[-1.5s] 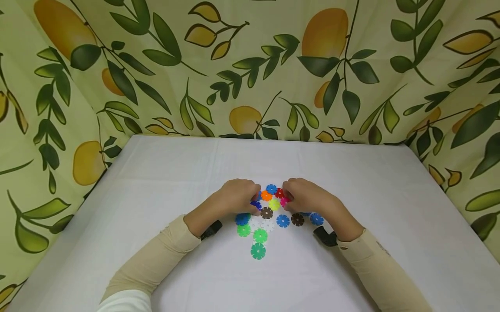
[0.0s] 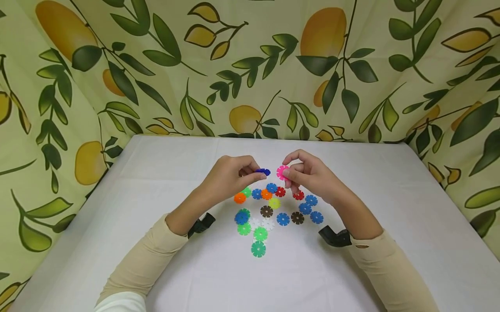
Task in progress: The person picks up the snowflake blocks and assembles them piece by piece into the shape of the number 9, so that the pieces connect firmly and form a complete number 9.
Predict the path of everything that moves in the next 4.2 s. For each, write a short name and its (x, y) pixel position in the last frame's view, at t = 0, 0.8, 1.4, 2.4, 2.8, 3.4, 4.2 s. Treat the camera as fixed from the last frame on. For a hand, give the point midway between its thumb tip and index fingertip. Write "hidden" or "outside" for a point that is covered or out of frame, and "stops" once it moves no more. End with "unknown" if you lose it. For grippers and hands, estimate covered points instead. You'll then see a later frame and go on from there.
dark blue snowflake block: (263, 172) (268, 173) (266, 183) (256, 184) (257, 180) (254, 182) (256, 177)
pink snowflake block: (283, 172) (281, 174) (276, 181) (268, 183) (266, 183) (264, 183) (266, 175)
yellow snowflake block: (274, 203) (274, 203) (274, 203) (274, 203) (273, 201) (276, 202) (281, 171)
left hand: (264, 179) (271, 180) (266, 187) (271, 189) (272, 187) (269, 187) (273, 180)
right hand: (286, 170) (283, 172) (279, 178) (276, 179) (277, 206) (279, 203) (283, 177)

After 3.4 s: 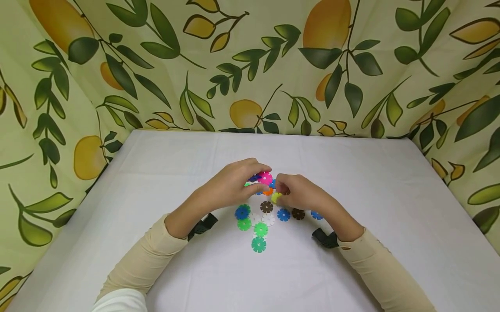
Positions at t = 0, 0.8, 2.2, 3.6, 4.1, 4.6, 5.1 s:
dark blue snowflake block: (255, 178) (257, 172) (252, 176) (240, 174) (238, 179) (243, 189) (257, 206)
pink snowflake block: (265, 179) (267, 170) (266, 173) (242, 162) (240, 167) (249, 177) (258, 193)
yellow snowflake block: (277, 198) (282, 167) (276, 172) (242, 146) (247, 155) (255, 164) (263, 179)
light blue snowflake block: (242, 212) (242, 212) (242, 212) (253, 220) (260, 219) (273, 185) (279, 175)
left hand: (270, 183) (274, 175) (273, 178) (249, 157) (251, 158) (256, 167) (263, 181)
right hand: (280, 199) (283, 173) (276, 174) (251, 225) (260, 228) (275, 192) (280, 183)

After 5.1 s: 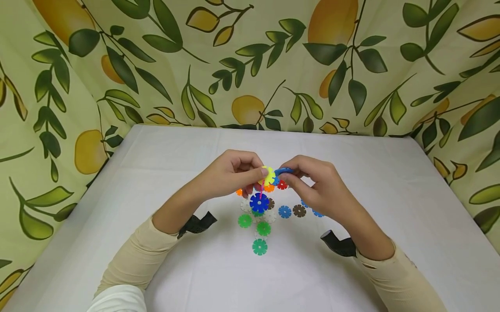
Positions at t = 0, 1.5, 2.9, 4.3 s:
dark blue snowflake block: (259, 203) (244, 208) (225, 178) (232, 174)
pink snowflake block: (261, 190) (249, 198) (225, 164) (238, 175)
yellow snowflake block: (267, 175) (262, 185) (233, 152) (245, 167)
light blue snowflake block: (283, 172) (271, 185) (240, 149) (261, 174)
red snowflake block: (282, 185) (282, 185) (282, 185) (284, 197)
left hand: (266, 178) (261, 188) (244, 150) (271, 179)
right hand: (283, 180) (274, 186) (286, 181) (288, 199)

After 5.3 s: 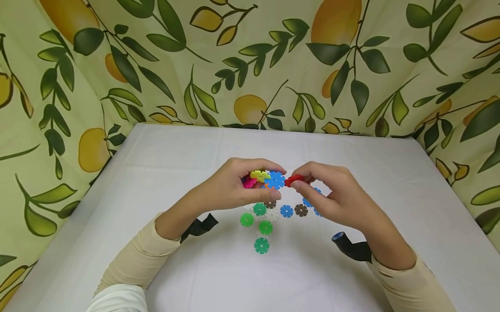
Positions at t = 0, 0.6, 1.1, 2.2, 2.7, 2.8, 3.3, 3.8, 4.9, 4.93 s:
dark blue snowflake block: hidden hidden hidden hidden (247, 202) (249, 204) (256, 208) (275, 221) (256, 236) (256, 236)
pink snowflake block: (249, 182) (250, 181) (251, 187) hidden (247, 191) (250, 193) (256, 200) (270, 212) (255, 222) (254, 223)
yellow snowflake block: (259, 175) (260, 173) (261, 180) (252, 176) (254, 181) (253, 183) (256, 190) (262, 201) (254, 208) (254, 208)
light blue snowflake block: (275, 180) (275, 177) (273, 182) (267, 172) (265, 177) (265, 178) (263, 183) (266, 188) (261, 198) (260, 198)
red snowflake block: (294, 180) (294, 177) (288, 183) (280, 170) (274, 165) (272, 167) (274, 175) (271, 177) (272, 190) (272, 190)
red snowflake block: hidden hidden hidden hidden (301, 185) (301, 186) (295, 182) (286, 174) (281, 185) (280, 185)
left hand: (284, 188) (284, 185) (284, 195) (280, 178) (271, 174) (271, 173) (276, 174) (269, 179) (270, 189) (270, 189)
right hand: (294, 188) (294, 187) (288, 194) (290, 183) (306, 191) (306, 190) (296, 188) (287, 183) (290, 189) (289, 189)

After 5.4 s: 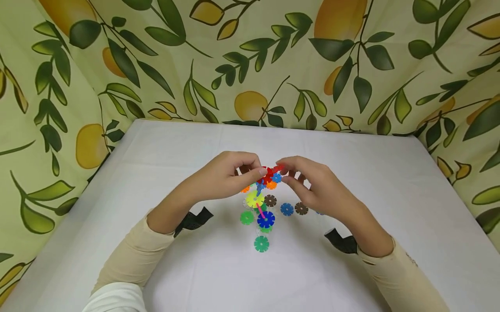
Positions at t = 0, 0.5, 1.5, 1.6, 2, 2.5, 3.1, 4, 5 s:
dark blue snowflake block: (266, 219) (279, 185) (235, 207) (237, 208) (242, 200) hidden hidden (243, 205) (265, 226)
pink snowflake block: (260, 211) (270, 183) (236, 195) (237, 196) hidden hidden hidden (240, 204) (256, 218)
yellow snowflake block: (255, 199) (263, 176) (240, 184) (241, 185) (242, 178) hidden hidden hidden (248, 208)
light blue snowflake block: (259, 187) (262, 170) (245, 176) (246, 176) (248, 179) (247, 179) (248, 183) hidden (248, 197)
red snowflake block: (266, 174) (264, 160) (259, 168) (259, 167) (257, 172) (257, 173) (260, 176) (252, 174) (249, 187)
red snowflake block: (279, 169) (273, 156) (273, 169) (274, 169) (272, 178) (272, 177) (274, 181) (267, 174) (256, 183)
brown snowflake block: (270, 200) (270, 200) (270, 200) (270, 201) (277, 194) (294, 178) (290, 181) (283, 174) (272, 168)
brown snowflake block: (302, 208) (302, 208) (302, 208) (302, 208) (302, 208) (302, 208) (302, 208) (302, 208) (302, 192)
orange snowflake block: (271, 184) (273, 186) (276, 193) stops
left hand: (265, 179) (263, 166) (266, 164) (270, 169) (281, 184) (281, 184) (283, 190) (277, 183) (272, 170)
right hand: (283, 178) (279, 200) (276, 202) (274, 206) (283, 210) (290, 188) (289, 192) (292, 195) (298, 202)

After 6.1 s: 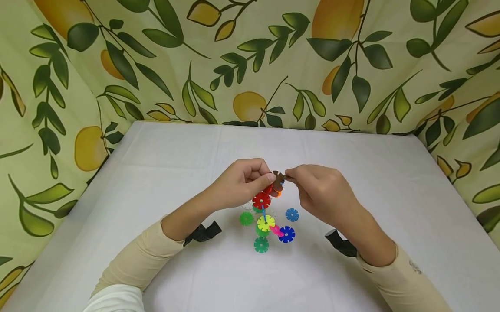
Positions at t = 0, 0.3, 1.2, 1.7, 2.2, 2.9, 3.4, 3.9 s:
dark blue snowflake block: (287, 234) (283, 237) (252, 203) hidden hidden hidden (234, 224) (237, 228)
pink snowflake block: (277, 231) (273, 232) (244, 201) hidden hidden hidden (223, 224) (225, 224)
yellow snowflake block: (266, 224) (263, 224) (238, 195) hidden hidden hidden (213, 221) (215, 220)
light blue snowflake block: (264, 213) (262, 213) hidden hidden hidden hidden (206, 218) (207, 211)
red snowflake block: (268, 189) (267, 191) (243, 171) (243, 184) (241, 203) hidden hidden hidden
brown snowflake block: (277, 180) (276, 181) (251, 162) (253, 179) (249, 198) (225, 192) (205, 187) hidden
brown snowflake block: (289, 178) (287, 180) (267, 166) (266, 181) (261, 198) (262, 210) (218, 186) (209, 179)
orange snowflake block: (278, 192) (278, 192) (274, 193) (279, 195) (279, 198) (273, 209) (238, 184) (227, 174)
left hand: (276, 184) (276, 185) (272, 169) (274, 191) (270, 207) (271, 219) (233, 196) (228, 182)
right hand: (292, 179) (291, 181) (277, 198) (282, 203) (282, 208) (278, 213) (254, 190) (242, 189)

